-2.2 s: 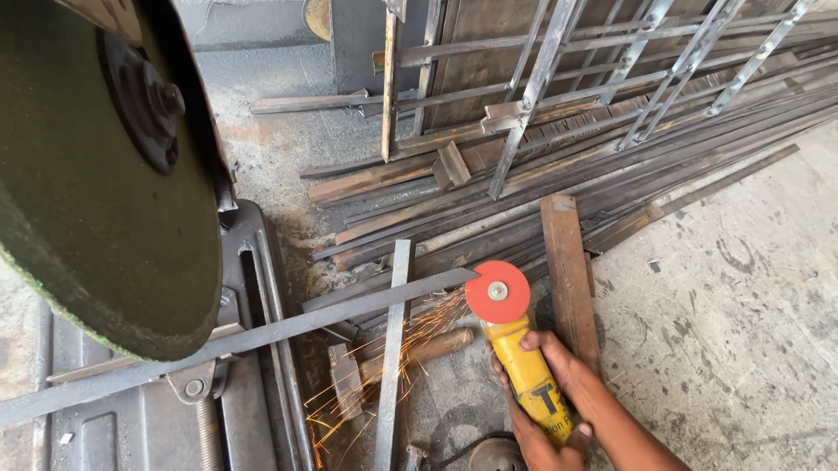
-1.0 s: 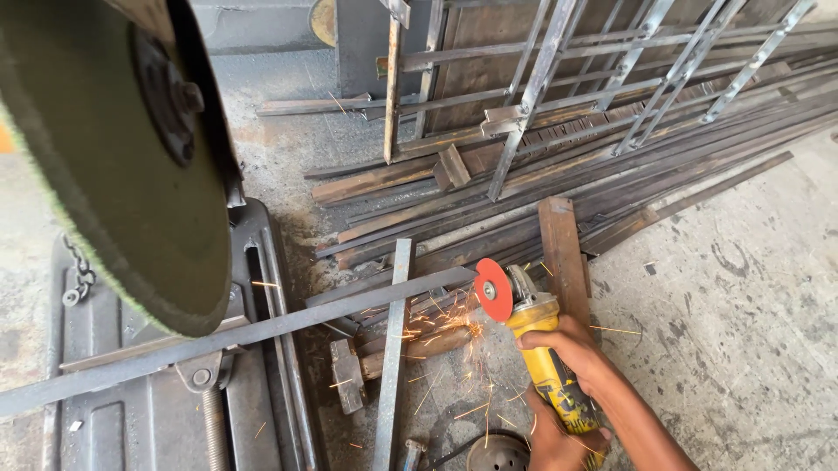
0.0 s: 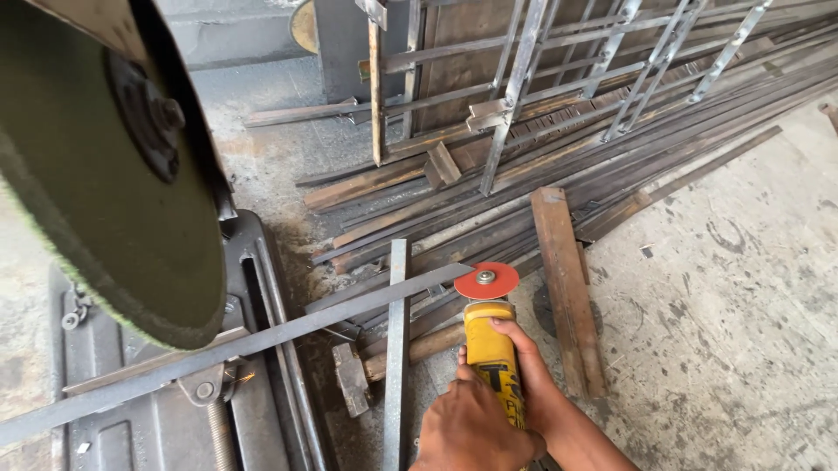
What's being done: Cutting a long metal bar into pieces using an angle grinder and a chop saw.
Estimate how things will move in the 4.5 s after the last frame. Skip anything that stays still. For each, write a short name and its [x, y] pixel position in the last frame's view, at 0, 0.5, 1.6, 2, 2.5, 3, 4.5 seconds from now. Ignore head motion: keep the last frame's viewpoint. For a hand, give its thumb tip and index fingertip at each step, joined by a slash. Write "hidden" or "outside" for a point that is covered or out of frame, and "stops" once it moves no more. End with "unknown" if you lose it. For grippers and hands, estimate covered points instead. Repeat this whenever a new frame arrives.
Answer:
yellow angle grinder: [492, 351] [540, 343] [529, 338] [534, 336] [532, 336] [562, 333] [538, 353]
left hand: [530, 449]/[447, 367] [562, 450]/[497, 386] [556, 400]/[535, 355] [561, 393]/[539, 349] [559, 382]/[544, 354] [592, 404]/[553, 362] [528, 414]/[510, 400]
right hand: [495, 318]/[464, 346] [555, 312]/[517, 327] [510, 307]/[512, 320] [510, 298]/[509, 311] [507, 290]/[504, 307] [560, 305]/[544, 315] [519, 386]/[533, 358]

